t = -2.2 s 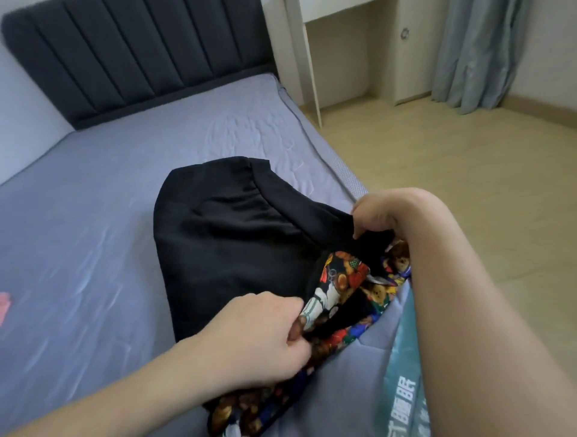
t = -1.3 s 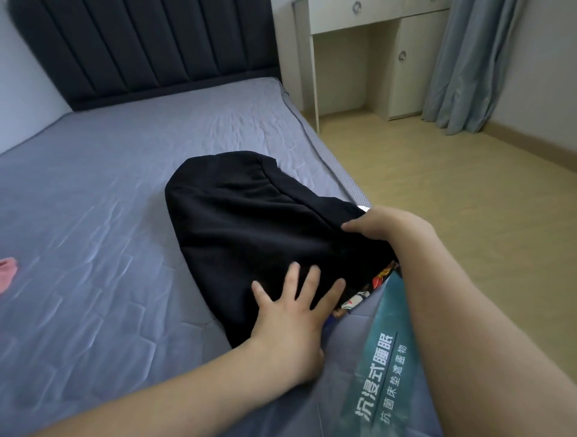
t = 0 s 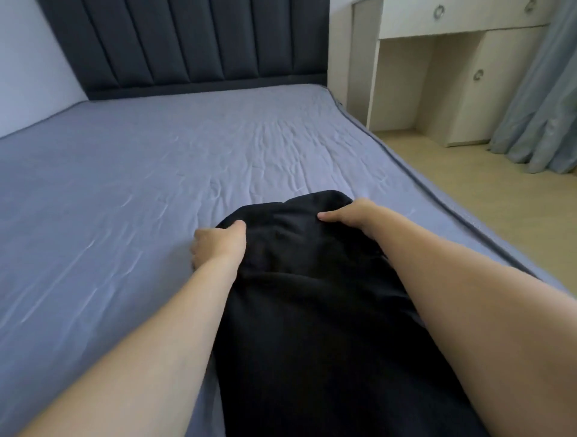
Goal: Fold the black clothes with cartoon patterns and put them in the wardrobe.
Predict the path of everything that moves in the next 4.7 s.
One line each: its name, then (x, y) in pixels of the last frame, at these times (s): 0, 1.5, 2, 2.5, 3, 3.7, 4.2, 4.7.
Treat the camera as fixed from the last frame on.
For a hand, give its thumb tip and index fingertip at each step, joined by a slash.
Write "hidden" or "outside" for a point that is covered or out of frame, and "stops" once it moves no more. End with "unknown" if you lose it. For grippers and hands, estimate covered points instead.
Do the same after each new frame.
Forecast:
black garment with cartoon patterns: (320, 315) outside (152, 433) (223, 314) (223, 320) (235, 320) (221, 310) (216, 309)
left hand: (239, 229)/(213, 238) outside outside (128, 242)/(131, 249) (136, 243)/(138, 236) (209, 257)/(203, 234) (228, 343)/(211, 278) (159, 322)/(131, 293)
right hand: (315, 216)/(338, 219) outside (320, 294)/(307, 260) (262, 212)/(267, 214) (264, 215)/(267, 222) (268, 220)/(273, 229) (230, 241)/(242, 212) (256, 253)/(286, 228)

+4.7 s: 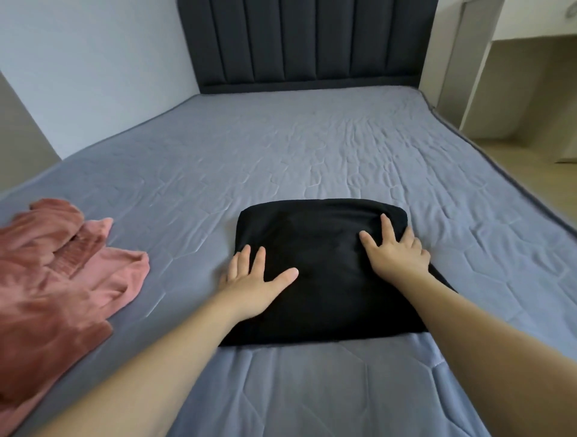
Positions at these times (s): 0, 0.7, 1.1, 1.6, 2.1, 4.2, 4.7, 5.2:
black garment with cartoon patterns: (325, 270) (316, 285) hidden hidden hidden hidden hidden hidden
left hand: (294, 267)/(261, 246) (242, 211)/(238, 221) outside unknown
right hand: (362, 232)/(386, 217) (344, 208)/(352, 221) unknown

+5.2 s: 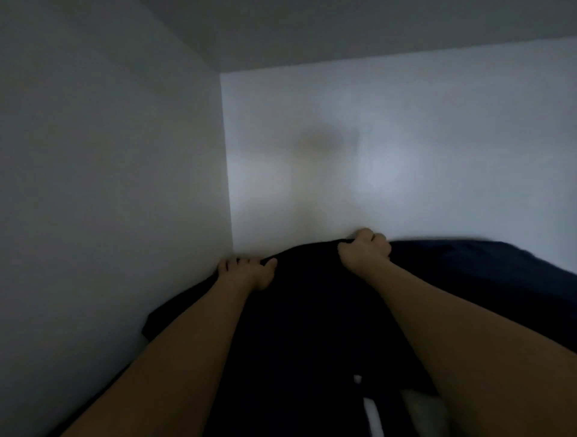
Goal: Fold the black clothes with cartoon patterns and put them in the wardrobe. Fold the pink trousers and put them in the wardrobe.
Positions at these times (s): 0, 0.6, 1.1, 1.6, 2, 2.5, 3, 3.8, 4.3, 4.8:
black garment with cartoon patterns: (302, 329) (270, 383) hidden hidden hidden hidden hidden hidden hidden hidden
left hand: (274, 259)/(257, 254) outside unknown
right hand: (345, 243)/(360, 234) outside unknown

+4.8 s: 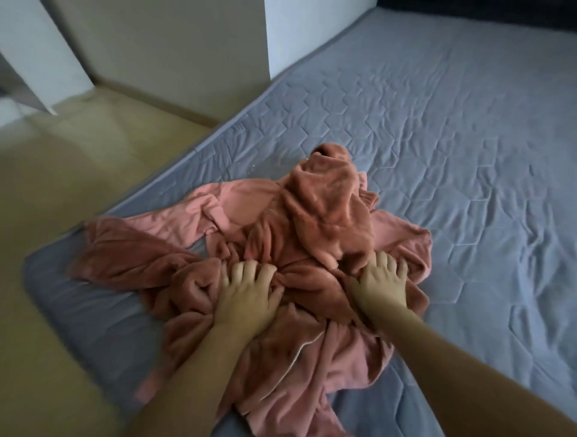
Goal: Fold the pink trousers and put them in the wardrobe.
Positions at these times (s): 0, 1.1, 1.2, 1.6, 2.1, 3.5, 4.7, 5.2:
pink fleece trousers: (298, 261) (493, 333) (506, 351) (494, 336) (441, 148) hidden outside outside
left hand: (279, 288)/(268, 274) outside/(549, 208) outside outside unknown
right hand: (338, 265)/(365, 257) outside outside (552, 282)/(523, 203) outside unknown

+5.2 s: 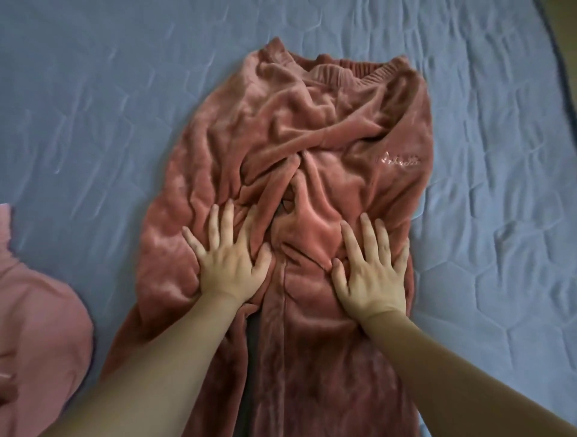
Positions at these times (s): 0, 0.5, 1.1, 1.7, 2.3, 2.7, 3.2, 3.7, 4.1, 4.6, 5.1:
pink fleece trousers: (293, 252) (294, 298) outside outside outside outside outside outside outside outside outside
left hand: (263, 247)/(249, 216) (256, 256)/(238, 225) outside outside outside outside outside outside outside outside outside
right hand: (336, 261)/(346, 224) (376, 305)/(420, 273) outside outside outside outside outside outside outside outside outside

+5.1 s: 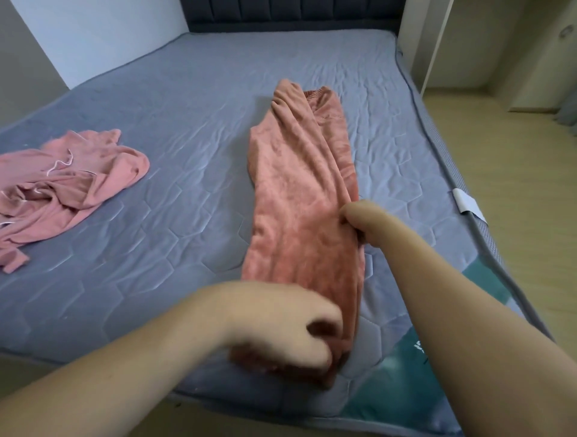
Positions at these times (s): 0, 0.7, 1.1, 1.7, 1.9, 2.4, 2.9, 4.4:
pink fleece trousers: (305, 216) (301, 192) (302, 175) (317, 163) (312, 162) (302, 184) (281, 203) (305, 204)
left hand: (326, 339)/(332, 333) (285, 160)/(285, 162) (315, 103)/(305, 101) (343, 108)/(341, 113) (345, 117)/(343, 111) (280, 179)/(259, 176) (224, 266)/(224, 271) (303, 262)/(301, 258)
right hand: (343, 217)/(339, 213) (319, 163)/(326, 170) (326, 149)/(327, 156) (342, 151)/(342, 153) (340, 148)/(345, 142) (338, 151)/(353, 142) (331, 191)/(322, 189) (419, 164)/(414, 173)

